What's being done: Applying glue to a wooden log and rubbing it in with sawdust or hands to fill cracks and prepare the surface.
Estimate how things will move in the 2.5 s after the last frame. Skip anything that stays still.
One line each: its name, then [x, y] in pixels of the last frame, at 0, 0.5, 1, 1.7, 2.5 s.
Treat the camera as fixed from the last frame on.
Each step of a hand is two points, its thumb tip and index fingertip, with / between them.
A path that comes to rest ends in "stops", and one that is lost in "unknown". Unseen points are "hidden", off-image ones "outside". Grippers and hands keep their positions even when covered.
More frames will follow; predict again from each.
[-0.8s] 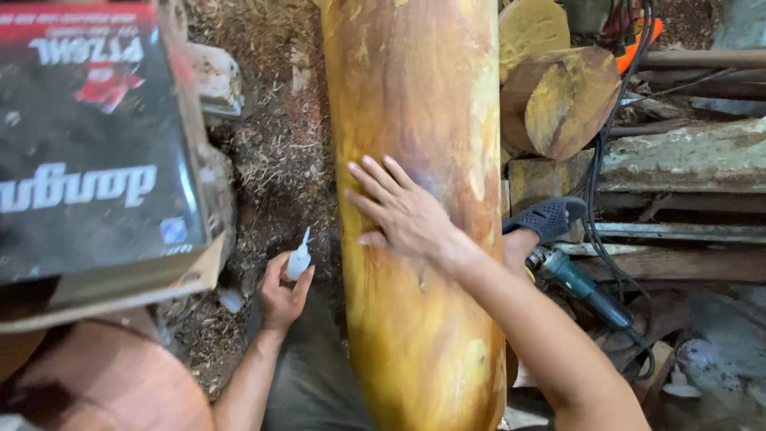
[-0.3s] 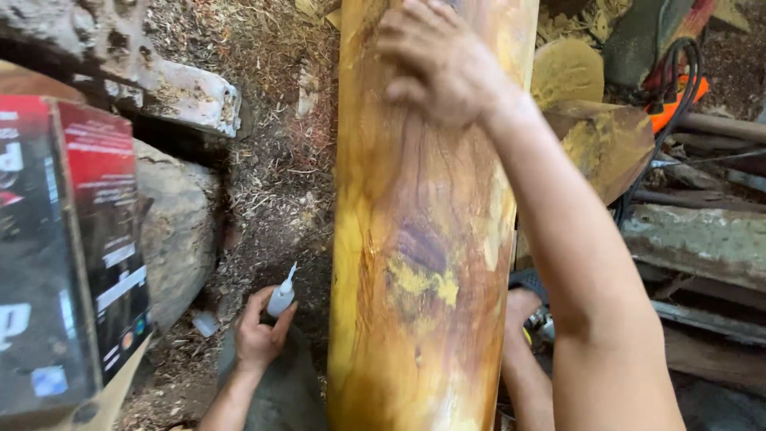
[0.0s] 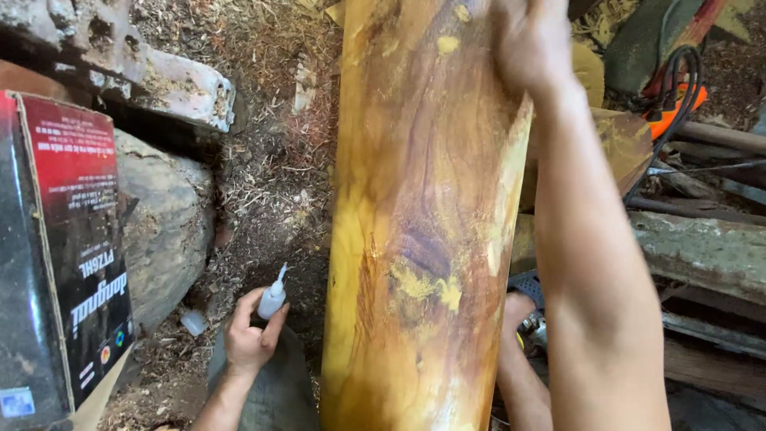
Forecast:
small white glue bottle: [272, 298] [278, 290] [282, 292] [387, 372] [444, 384]
large smooth yellow-brown log: [426, 225] [426, 225] [426, 225] [424, 289] [484, 370]
left hand: [284, 305]/[266, 288] [289, 301]/[273, 282] [291, 299]/[274, 282] [396, 383]/[381, 345] [447, 397]/[447, 367]
right hand: [483, 16]/outside [445, 198]/[445, 147] [421, 217]/[433, 157] [473, 391]/[482, 373] [496, 354]/[540, 306]

